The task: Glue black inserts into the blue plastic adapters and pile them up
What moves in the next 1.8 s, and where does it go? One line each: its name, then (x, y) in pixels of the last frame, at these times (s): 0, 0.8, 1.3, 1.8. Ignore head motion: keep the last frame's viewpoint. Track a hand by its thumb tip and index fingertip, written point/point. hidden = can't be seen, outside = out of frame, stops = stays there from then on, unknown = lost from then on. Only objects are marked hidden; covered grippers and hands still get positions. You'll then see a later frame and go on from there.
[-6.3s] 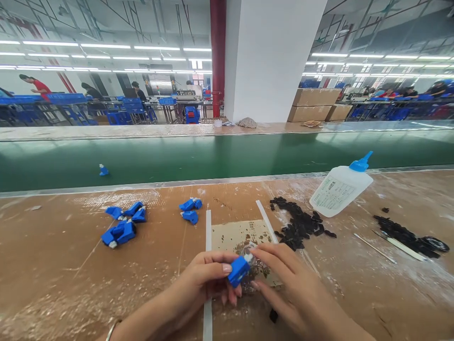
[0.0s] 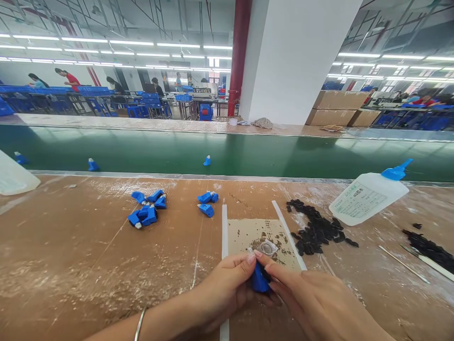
blue plastic adapter: (260, 278) (245, 262) (240, 247) (207, 228)
black insert: (266, 275) (250, 258) (240, 248) hidden
left hand: (262, 254)/(275, 274) (264, 261)/(259, 265) (239, 228)/(250, 243) (216, 221)/(212, 231)
right hand: (286, 285)/(259, 260) (292, 256)/(281, 231) (292, 212)/(284, 211) (311, 202)/(305, 200)

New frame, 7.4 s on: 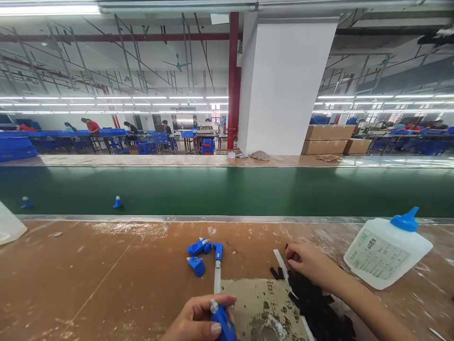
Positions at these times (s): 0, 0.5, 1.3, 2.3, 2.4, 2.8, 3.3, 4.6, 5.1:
blue plastic adapter: (223, 322) (227, 330) (226, 320) outside outside outside outside (225, 317) (190, 280)
black insert: (288, 248) (289, 249) (273, 328) (277, 334) (276, 338) outside outside (227, 305) hidden
left hand: (218, 333)/(232, 301) (222, 335)/(235, 303) (229, 330)/(231, 304) outside/(246, 323) outside/(245, 306) outside/(247, 306) outside/(247, 311) (219, 316)/(236, 302) (182, 290)/(197, 289)
right hand: (283, 257)/(288, 261) (290, 262)/(290, 266) (284, 335)/(260, 312) outside/(263, 303) outside/(265, 298) outside/(260, 304) outside/(253, 314) (280, 274)/(271, 272) (278, 270)/(268, 275)

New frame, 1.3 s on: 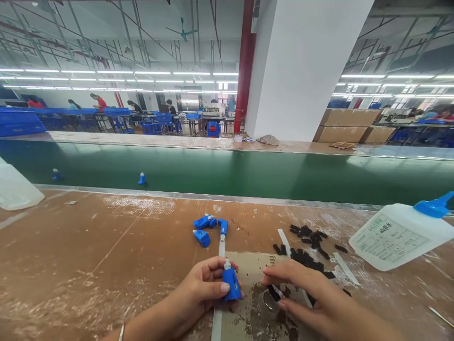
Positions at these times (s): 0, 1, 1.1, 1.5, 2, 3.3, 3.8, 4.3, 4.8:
blue plastic adapter: (231, 282) (247, 313) (253, 312) (259, 323) (255, 329) (229, 281) (196, 248) (177, 239) (135, 229)
black insert: (274, 293) (277, 298) (277, 301) (272, 308) (265, 319) (230, 271) hidden hidden hidden
left hand: (232, 291)/(234, 270) (229, 302)/(249, 287) (233, 304)/(249, 272) (241, 311)/(252, 272) (237, 315)/(252, 276) (222, 279)/(239, 269) (187, 256)/(202, 256) (172, 243)/(186, 223) (173, 211)/(176, 204)
right hand: (283, 299)/(262, 279) (282, 304)/(266, 271) (282, 304)/(267, 267) (275, 313)/(263, 272) (271, 324)/(256, 280) (282, 249)/(272, 247) (279, 246)/(269, 250) (274, 242)/(266, 245) (278, 248)/(265, 249)

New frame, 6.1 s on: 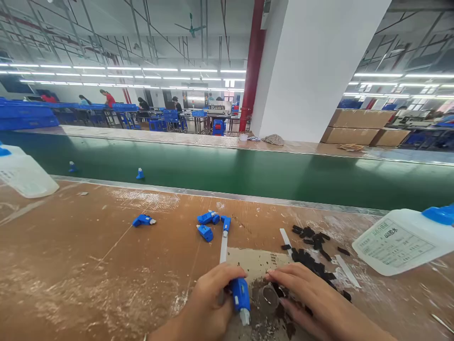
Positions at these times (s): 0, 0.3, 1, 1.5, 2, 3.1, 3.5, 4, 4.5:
blue plastic adapter: (240, 297) (236, 308) (245, 329) (243, 330) (239, 313) (186, 233) (191, 231) (154, 218) (154, 218)
blue plastic adapter: (140, 174) (140, 174) (140, 174) (140, 174) (140, 174) (140, 174) (140, 174) (140, 174) (194, 173)
black insert: (277, 289) (276, 294) (267, 309) (259, 323) hidden hidden hidden hidden hidden
left hand: (228, 294)/(246, 283) (223, 303)/(243, 277) (239, 318)/(251, 279) (244, 318)/(259, 289) (229, 295)/(251, 295) (186, 232)/(195, 231) (181, 232)/(192, 207) (186, 200)/(185, 192) (199, 174)/(195, 173)

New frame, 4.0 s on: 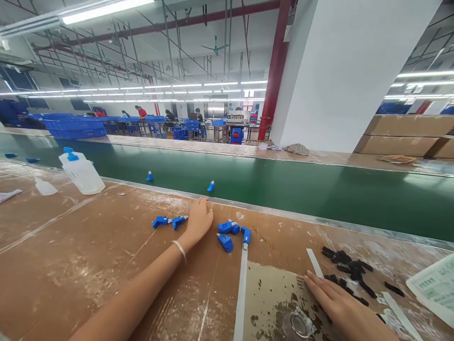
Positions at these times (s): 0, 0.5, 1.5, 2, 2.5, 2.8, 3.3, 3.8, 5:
blue plastic adapter: (211, 187) (213, 183) (262, 277) (264, 278) outside outside (282, 315) (243, 260) (167, 213)
blue plastic adapter: (150, 177) (150, 177) (150, 177) (150, 177) (150, 177) (150, 177) (150, 177) (150, 177) (202, 186)
black insert: hidden hidden (307, 320) (310, 319) outside outside (286, 317) hidden hidden
left hand: (208, 207)/(207, 199) (220, 182)/(216, 180) (270, 278)/(270, 273) (273, 279)/(273, 269) outside/(303, 303) outside/(304, 309) (286, 299)/(293, 296) (260, 253)/(256, 252) (206, 185)/(200, 182)
right hand: (341, 307)/(300, 280) (329, 291)/(308, 285) (312, 325)/(295, 296) (316, 324)/(300, 296) outside/(313, 296) outside/(307, 301) (349, 307)/(329, 284) (336, 305)/(321, 303) unknown

